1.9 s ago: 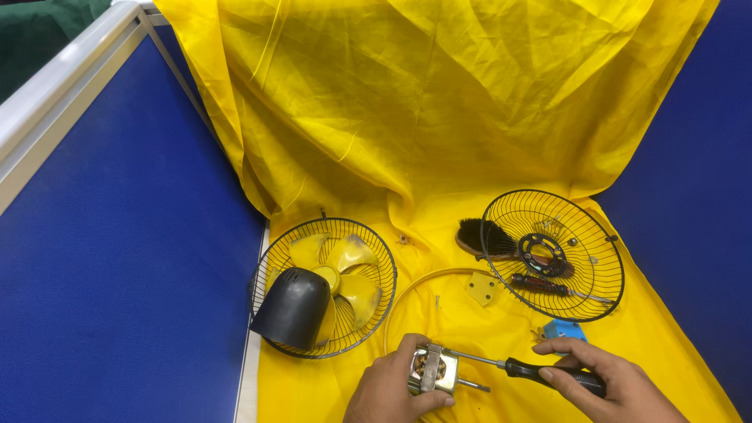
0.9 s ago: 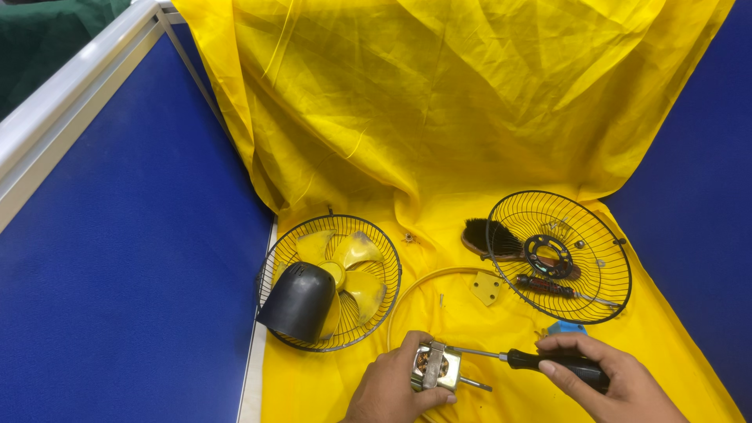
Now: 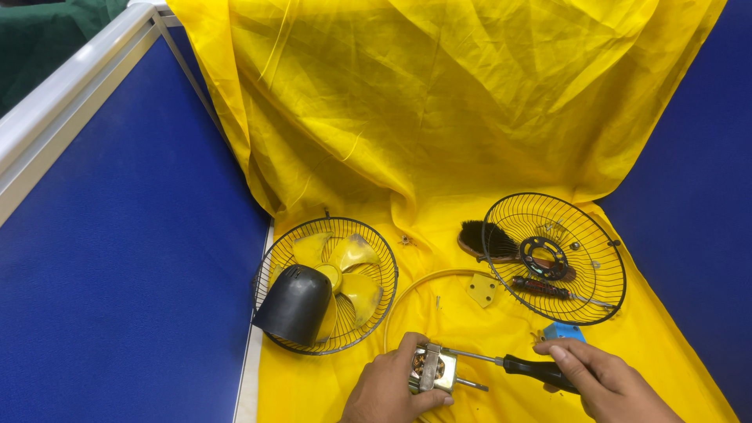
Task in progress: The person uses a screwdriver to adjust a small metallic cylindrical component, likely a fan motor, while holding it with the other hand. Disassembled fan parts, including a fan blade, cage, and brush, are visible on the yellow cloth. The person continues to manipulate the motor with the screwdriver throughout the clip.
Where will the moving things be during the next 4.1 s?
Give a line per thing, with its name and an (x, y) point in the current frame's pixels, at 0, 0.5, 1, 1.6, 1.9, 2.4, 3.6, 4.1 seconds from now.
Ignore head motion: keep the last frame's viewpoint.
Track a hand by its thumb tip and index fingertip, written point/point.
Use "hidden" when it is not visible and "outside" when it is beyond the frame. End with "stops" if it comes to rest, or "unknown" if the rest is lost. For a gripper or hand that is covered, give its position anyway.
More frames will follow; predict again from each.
black-handled screwdriver: (524, 367) (524, 367) (522, 361) (509, 358) (519, 352) (530, 347) (526, 352) (524, 353)
right hand: (550, 361)/(539, 350) (552, 359)/(541, 351) (547, 374)/(543, 342) (543, 381)/(527, 343) (550, 352)/(541, 337) (596, 335)/(574, 335) (587, 343)/(565, 341) (591, 349)/(571, 344)

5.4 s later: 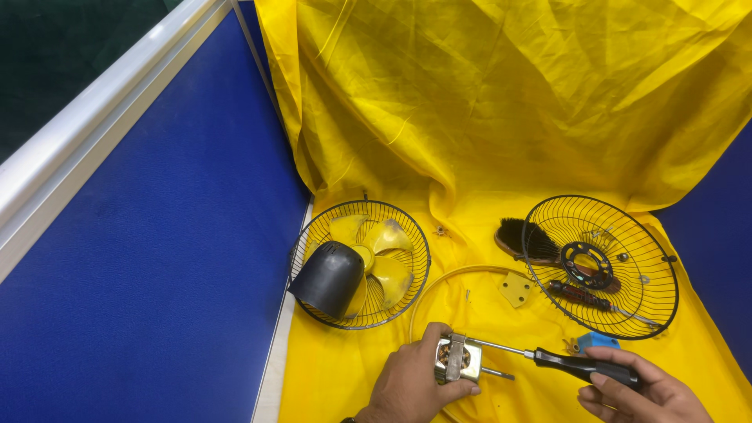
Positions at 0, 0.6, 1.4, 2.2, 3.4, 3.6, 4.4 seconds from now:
right hand: (601, 378)/(593, 354) (604, 371)/(592, 355) (591, 373)/(603, 353) (608, 360)/(594, 350) (567, 378)/(564, 351) (560, 368)/(566, 340) (564, 365)/(566, 336)

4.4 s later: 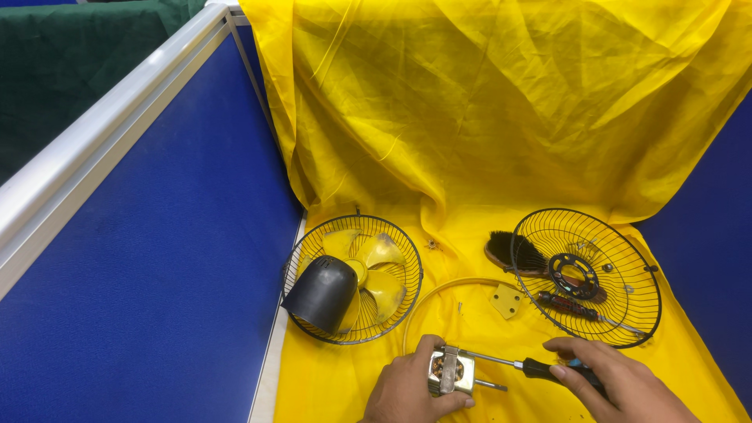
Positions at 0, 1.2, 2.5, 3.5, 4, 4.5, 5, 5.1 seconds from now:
black-handled screwdriver: (541, 370) (539, 368) (537, 370) (538, 374) (529, 361) (561, 376) (552, 369) (553, 369)
right hand: (554, 372)/(555, 343) (551, 390)/(549, 360) (556, 395)/(550, 359) (554, 374)/(558, 361) (538, 375)/(541, 346) (609, 373)/(599, 372) (595, 363)/(589, 365) (594, 362)/(589, 364)

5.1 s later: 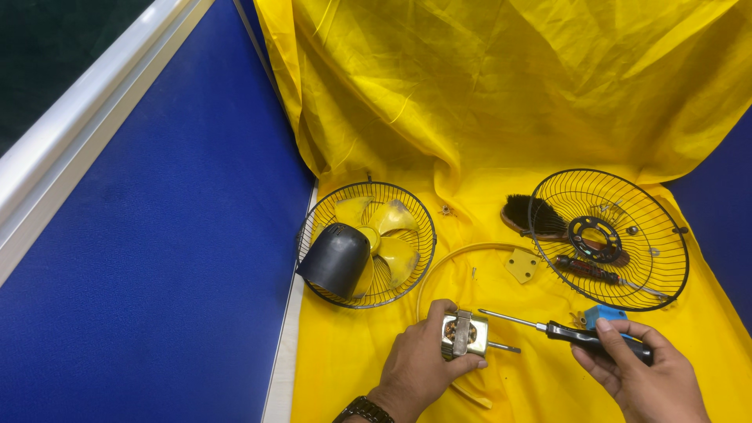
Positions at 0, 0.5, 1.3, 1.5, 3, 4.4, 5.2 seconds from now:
right hand: (609, 327)/(603, 329) (600, 325)/(592, 329) (610, 331)/(599, 329) (605, 326)/(592, 322) (594, 347)/(586, 326) (582, 335)/(577, 312) (586, 356)/(583, 336)

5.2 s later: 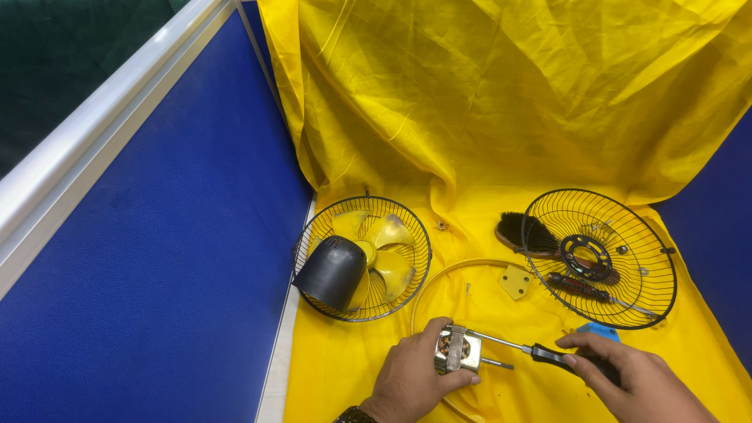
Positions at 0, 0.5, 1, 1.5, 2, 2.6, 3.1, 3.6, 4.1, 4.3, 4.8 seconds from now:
black-handled screwdriver: (549, 355) (550, 355) (549, 352) (548, 347) (547, 342) (548, 350) (544, 352) (545, 342) (543, 336) (545, 341) (543, 345)
right hand: (580, 372)/(577, 352) (577, 353)/(568, 343) (572, 355)/(564, 339) (564, 370)/(564, 340) (571, 353)/(575, 333) (572, 360)/(571, 340) (568, 344)/(564, 329) (567, 358)/(567, 336) (565, 354)/(563, 330) (559, 351)/(560, 336) (557, 353)/(562, 340)

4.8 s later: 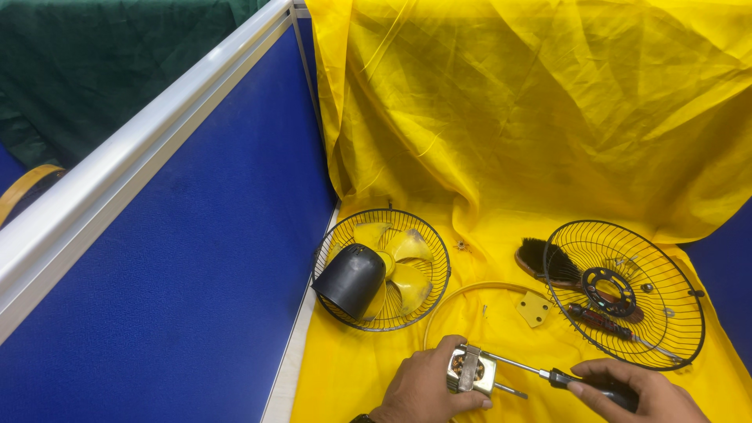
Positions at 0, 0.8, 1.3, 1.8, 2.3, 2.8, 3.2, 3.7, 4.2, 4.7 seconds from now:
black-handled screwdriver: (564, 381) (566, 384) (566, 383) (565, 387) (565, 391) stops
right hand: (579, 391)/(584, 378) (598, 388)/(598, 370) (597, 396)/(597, 375) (610, 373)/(596, 377) (607, 410)/(602, 386) (595, 411)/(599, 390) (589, 406)/(591, 394) (590, 399)/(593, 392) (582, 408)/(588, 386) (573, 414)/(581, 387)

